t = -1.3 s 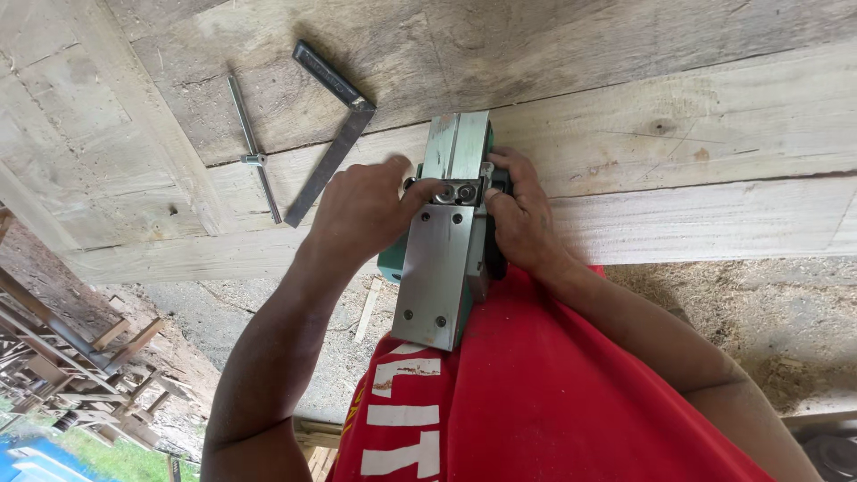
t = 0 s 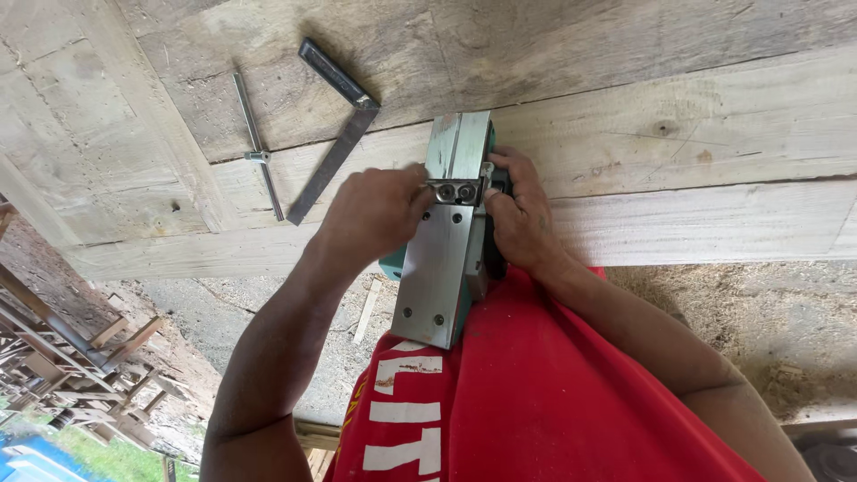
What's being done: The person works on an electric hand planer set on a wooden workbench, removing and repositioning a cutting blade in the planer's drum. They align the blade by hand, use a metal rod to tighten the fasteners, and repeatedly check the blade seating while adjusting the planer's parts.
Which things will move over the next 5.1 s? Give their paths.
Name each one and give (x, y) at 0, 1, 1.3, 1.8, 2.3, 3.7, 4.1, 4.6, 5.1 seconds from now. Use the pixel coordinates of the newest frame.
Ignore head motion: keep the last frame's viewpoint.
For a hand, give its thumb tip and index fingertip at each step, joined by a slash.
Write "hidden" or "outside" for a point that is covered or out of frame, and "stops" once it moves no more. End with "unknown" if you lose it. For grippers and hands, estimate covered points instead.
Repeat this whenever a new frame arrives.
left hand: (432, 199)/(429, 192) (453, 189)/(433, 197) (467, 199)/(472, 194) (468, 206)/(479, 192) (471, 198)/(459, 173) (500, 209)/(484, 166) (487, 199)/(475, 180) (474, 200)/(480, 182) (477, 207)/(483, 171)

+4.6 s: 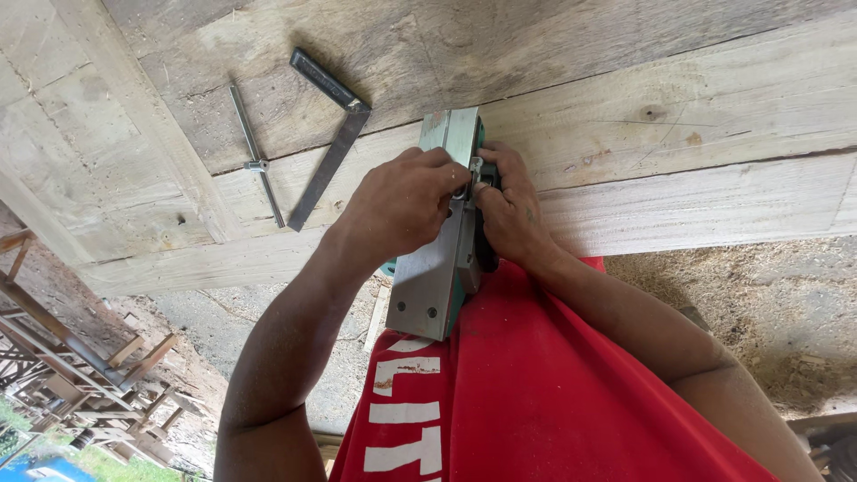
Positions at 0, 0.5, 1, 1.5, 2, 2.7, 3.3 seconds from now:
thin metal planer blade: hidden hidden (434, 172) (370, 155) (453, 176) (463, 175) (465, 176)
left hand: (465, 194)/(471, 177) (469, 201)/(473, 166) (432, 178)/(434, 168) (380, 156)/(371, 138) (424, 189)/(429, 172) (433, 170)/(429, 167) (428, 169)/(422, 172)
right hand: (484, 188)/(484, 152) (486, 189)/(484, 151) (487, 187)/(483, 152) (504, 185)/(498, 152) (513, 187)/(502, 156) (513, 182)/(504, 157) (503, 201)/(503, 184)

